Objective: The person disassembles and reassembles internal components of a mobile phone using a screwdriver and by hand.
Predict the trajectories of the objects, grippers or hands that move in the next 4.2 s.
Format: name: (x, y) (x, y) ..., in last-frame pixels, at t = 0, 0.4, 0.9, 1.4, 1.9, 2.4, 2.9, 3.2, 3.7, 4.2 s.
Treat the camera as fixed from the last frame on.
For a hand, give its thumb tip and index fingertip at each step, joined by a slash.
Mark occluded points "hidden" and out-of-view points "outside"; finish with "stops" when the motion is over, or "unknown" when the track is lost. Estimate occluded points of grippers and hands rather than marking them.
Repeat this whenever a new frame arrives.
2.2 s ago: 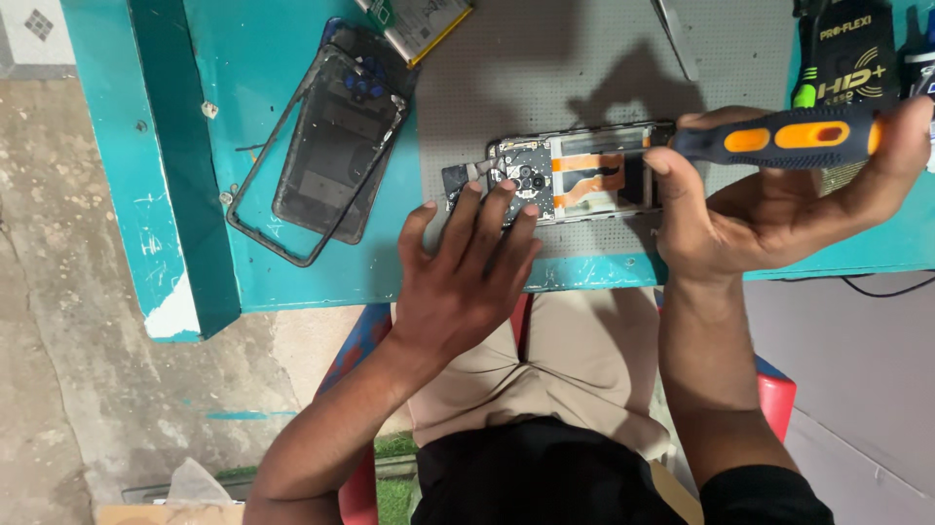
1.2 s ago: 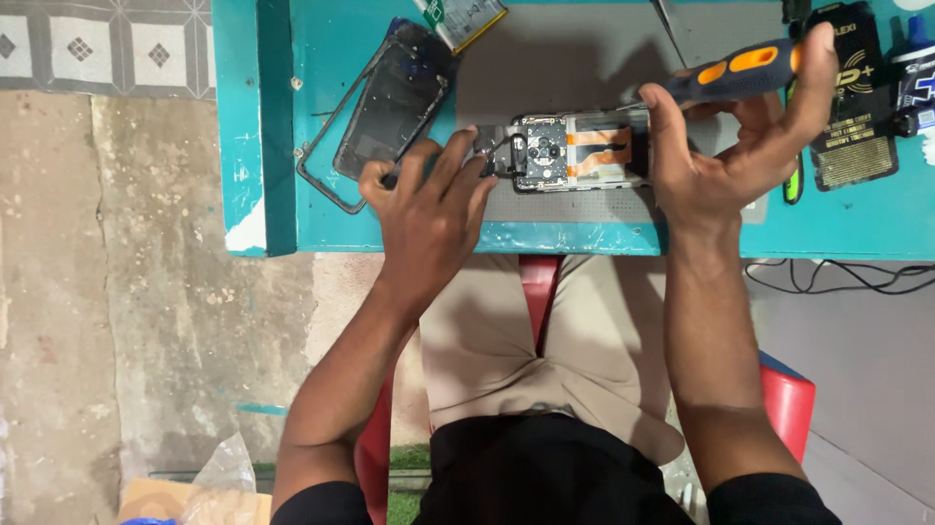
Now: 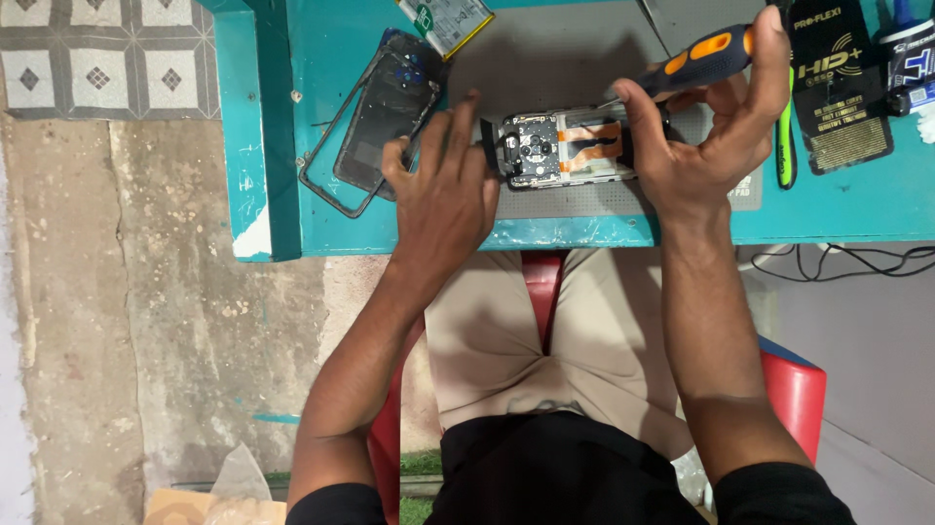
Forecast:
black and orange screwdriver: (690, 64) (692, 66) (691, 66) (688, 65) (720, 140) (707, 281) (712, 294) (717, 296) (723, 301) (726, 306)
black camera cover with flap: (497, 149) (513, 155) (549, 145) stops
left hand: (486, 173)/(475, 161) (510, 195)/(505, 183) (523, 213)/(522, 206) (513, 198)/(503, 197) (520, 209)/(515, 206) (568, 262)/(569, 258) (571, 270)/(573, 263) stops
right hand: (624, 98)/(771, 31) (626, 100)/(771, 39) (624, 98)/(770, 42) (622, 92)/(767, 39) (639, 162)/(830, 113) (693, 324)/(733, 238) (837, 295)/(670, 263) (845, 303)/(669, 264) (860, 306)/(681, 268) (857, 315)/(690, 274)

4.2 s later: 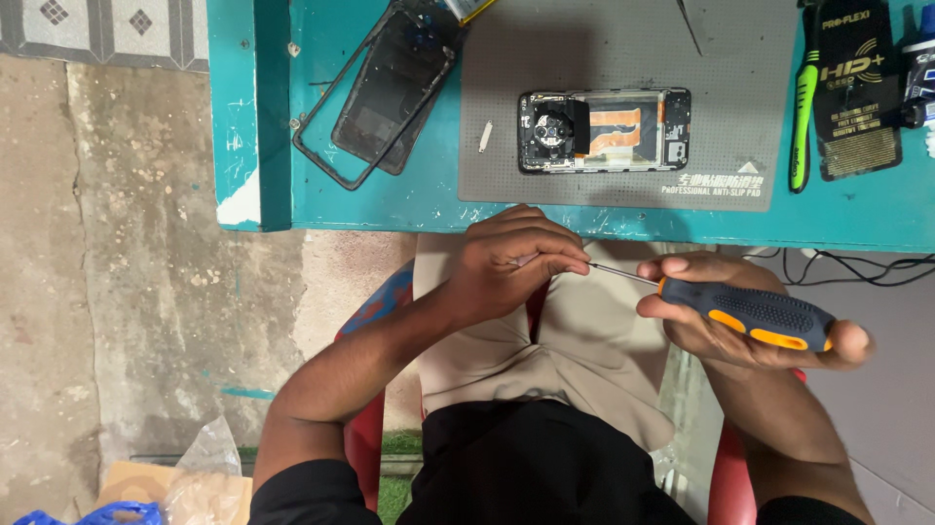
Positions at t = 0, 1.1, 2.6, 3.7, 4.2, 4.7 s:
black and orange screwdriver: (730, 309) (722, 338) (725, 368) (713, 369) (704, 369) (688, 311)
left hand: (578, 269)/(580, 262) (570, 275)/(574, 264) (560, 270)/(560, 268) (567, 283)/(568, 277) (567, 284)/(569, 276) (570, 277)/(575, 269)
right hand: (862, 324)/(695, 275) (830, 371)/(661, 328) (843, 402)/(659, 317) (628, 369)/(648, 310) (798, 418)/(639, 319) (713, 316)/(662, 250)

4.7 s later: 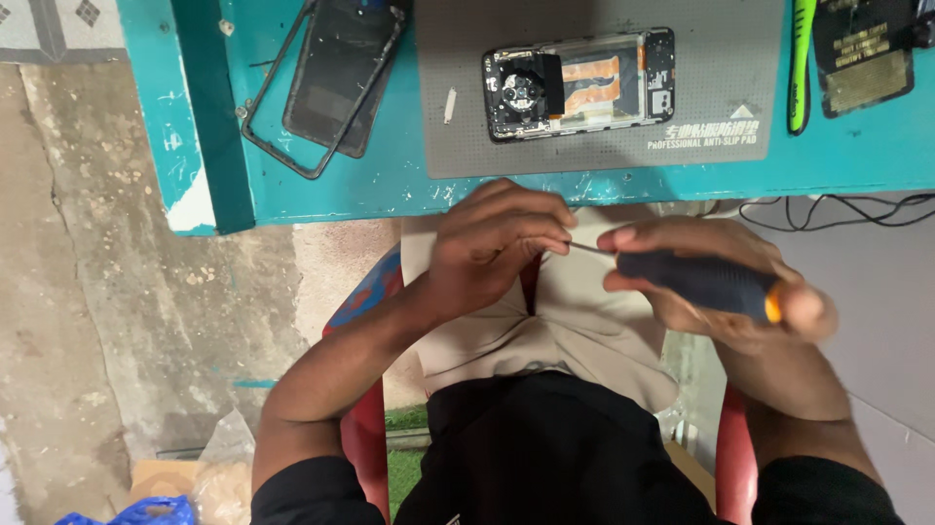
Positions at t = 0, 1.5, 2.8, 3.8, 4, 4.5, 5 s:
black and orange screwdriver: (687, 277) (549, 59) (560, 84) (547, 86) (538, 83) (516, 90) (519, 91)
left hand: (558, 248)/(562, 239) (458, 167)/(493, 112) (454, 171)/(503, 125) (460, 162)/(501, 133) (459, 163)/(499, 135) (463, 158)/(492, 148) (477, 152)/(494, 122)
right hand: (714, 283)/(656, 210) (513, 86)/(602, 12) (520, 111)/(613, 26) (513, 119)/(591, 43) (513, 114)/(580, 39) (500, 121)/(531, 54) (489, 134)/(528, 45)

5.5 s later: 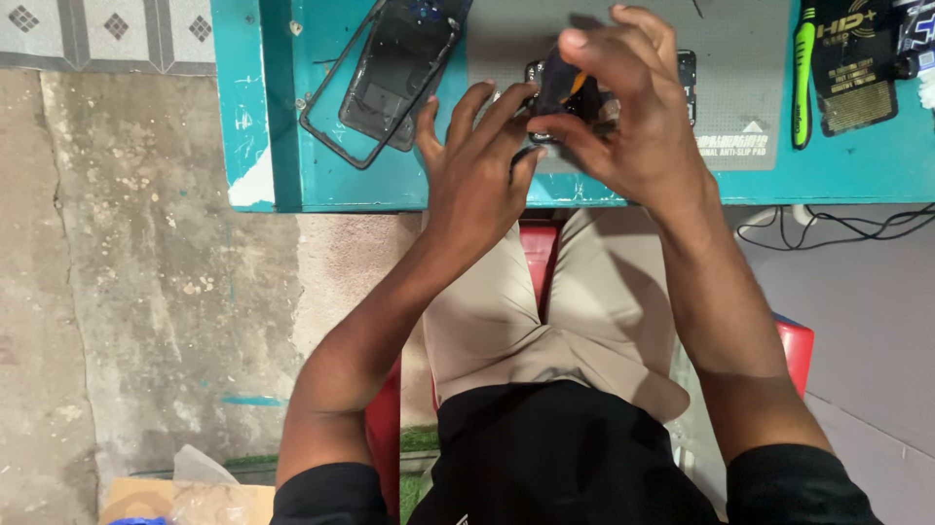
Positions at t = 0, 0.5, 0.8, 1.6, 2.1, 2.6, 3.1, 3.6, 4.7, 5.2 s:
left hand: (539, 157)/(534, 119) (540, 160)/(534, 116) (541, 159)/(537, 112) (542, 158)/(538, 118) (539, 159)/(535, 117) (539, 159)/(536, 112) (539, 160)/(536, 114) (539, 160)/(537, 113) (481, 114)/(485, 90) (500, 129)/(485, 111)
right hand: (529, 133)/(573, 47) (542, 131)/(581, 33) (545, 136)/(579, 49) (536, 130)/(576, 38) (536, 133)/(565, 39) (538, 128)/(563, 39) (548, 122)/(563, 44) (557, 113)/(573, 34) (538, 122)/(573, 31) (532, 131)/(549, 58)

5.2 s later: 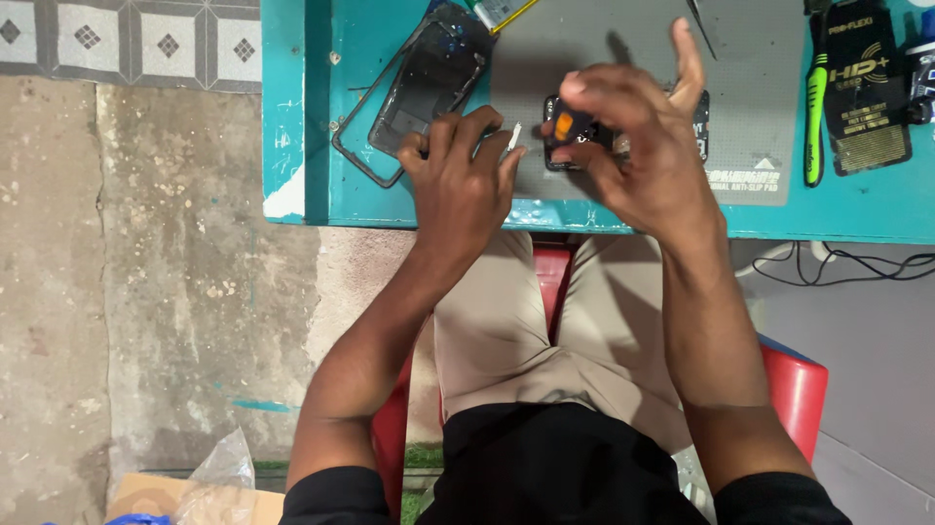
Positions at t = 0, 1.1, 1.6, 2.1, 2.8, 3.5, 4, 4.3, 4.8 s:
black and orange screwdriver: (570, 122) (573, 114) (559, 118) (562, 116) (565, 112) (753, 154) (771, 201) (782, 204) (773, 210)
right hand: (549, 158)/(568, 93) (545, 162)/(574, 72) (540, 161)/(572, 87) (533, 155)/(565, 86) (538, 156)/(573, 78) (682, 189)/(835, 141) (712, 212)/(855, 172) (725, 223)/(853, 177) (728, 224)/(838, 178)

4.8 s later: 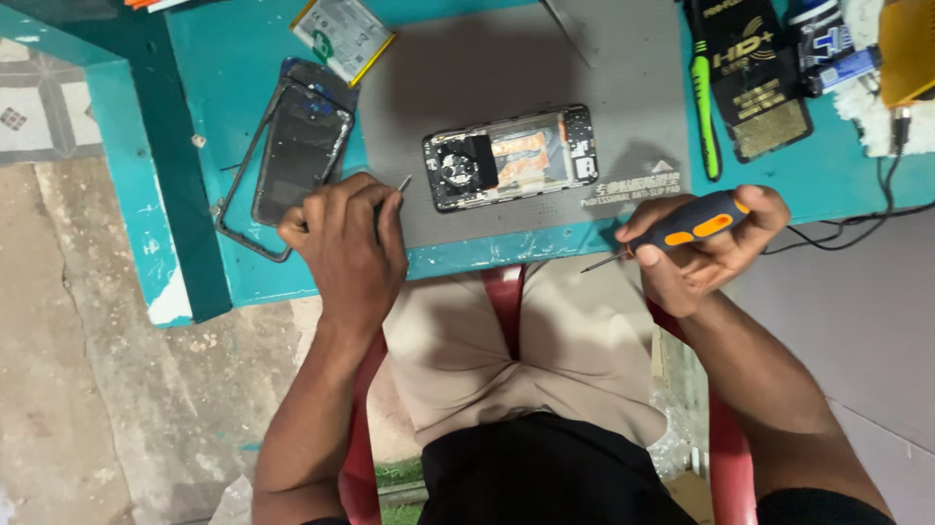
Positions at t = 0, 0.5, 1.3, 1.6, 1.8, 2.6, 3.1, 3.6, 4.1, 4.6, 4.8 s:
black and orange screwdriver: (684, 227) (683, 220) (674, 219) (674, 217) (677, 215) (668, 216) (656, 214) (650, 213) stops
small silver metal strip: (403, 184) (405, 177) (404, 181) (405, 180) (407, 183) (450, 197) (475, 206) (474, 212) (474, 213) hidden hidden
left hand: (395, 195)/(386, 194) (400, 194)/(389, 188) (399, 198)/(395, 182) (397, 197)/(394, 180) (400, 198)/(397, 185) (457, 203)/(458, 191) (455, 218)/(463, 207) (462, 213)/(457, 208) stops
right hand: (643, 243)/(746, 189) (643, 237)/(736, 187) (633, 235)/(724, 180) (634, 234)/(724, 185) (635, 235)/(728, 184) (631, 234)/(715, 174) (621, 233)/(697, 175) (617, 231)/(693, 176) stops

